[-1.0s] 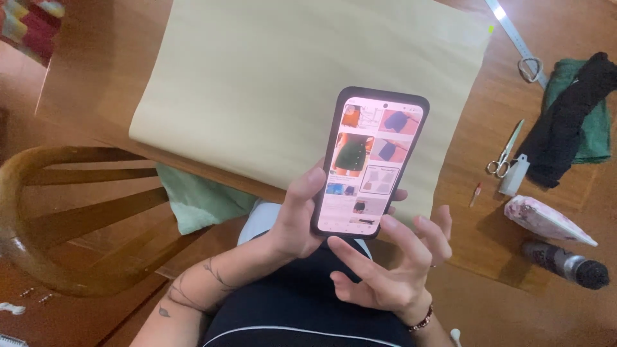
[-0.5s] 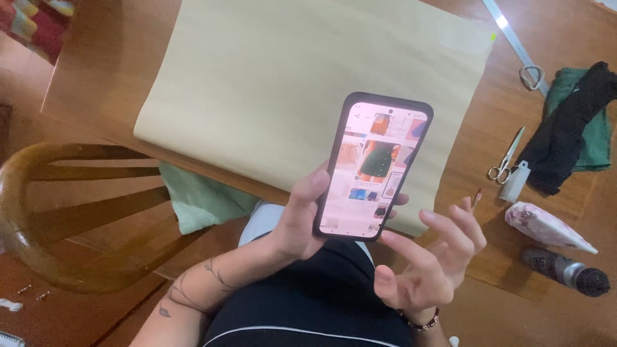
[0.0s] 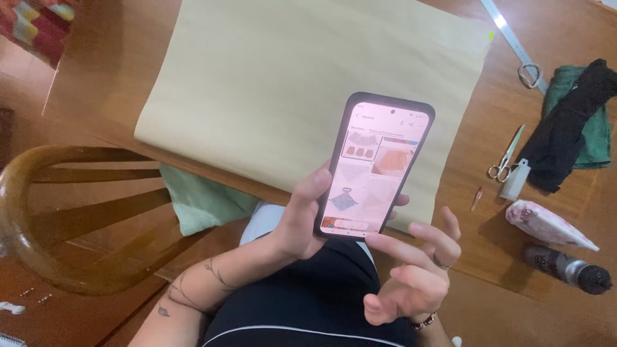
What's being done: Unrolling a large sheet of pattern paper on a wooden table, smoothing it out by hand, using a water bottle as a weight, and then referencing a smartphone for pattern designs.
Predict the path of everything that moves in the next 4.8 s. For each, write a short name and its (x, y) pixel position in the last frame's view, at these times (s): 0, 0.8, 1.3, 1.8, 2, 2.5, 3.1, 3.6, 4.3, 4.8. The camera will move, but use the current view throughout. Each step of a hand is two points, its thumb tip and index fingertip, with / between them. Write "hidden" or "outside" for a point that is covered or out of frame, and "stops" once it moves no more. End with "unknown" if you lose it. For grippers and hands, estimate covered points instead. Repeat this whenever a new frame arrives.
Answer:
smartphone in a black case: (374, 167) (387, 185) (386, 180) (385, 181) (384, 182) (384, 181) (389, 186) stops
left hand: (327, 172)/(371, 156) (348, 184)/(397, 170) (347, 181)/(389, 172) (343, 182)/(387, 171) (345, 183)/(386, 170) (346, 182)/(392, 170) (352, 184)/(399, 172) (352, 183)/(401, 176) (352, 183)/(398, 180) (356, 185)/(404, 177)
right hand: (375, 297)/(401, 274) (398, 285)/(435, 239) (375, 292)/(403, 252) (383, 294)/(409, 254) (390, 277)/(421, 227) (415, 305)/(445, 246) (409, 281)/(446, 223) (417, 305)/(445, 249) (397, 297)/(410, 249) (410, 302)/(441, 245)

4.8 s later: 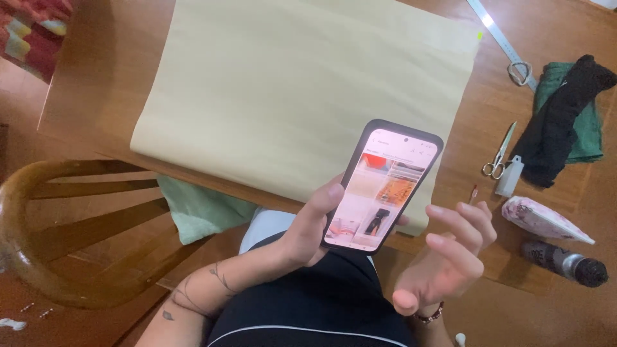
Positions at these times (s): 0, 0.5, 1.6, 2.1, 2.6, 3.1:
smartphone in a black case: (381, 187) (381, 187) (376, 175) (375, 176) (375, 175) (368, 172)
left hand: (350, 187)/(398, 177) (347, 187)/(399, 178) (336, 173)/(373, 166) (336, 174)/(376, 167) (334, 173)/(372, 166) (329, 171)/(383, 169)
right hand: (407, 301)/(436, 243) (407, 295)/(429, 252) (344, 290)/(342, 253) (339, 292)/(338, 252) (347, 293)/(345, 254) (352, 281)/(353, 246)

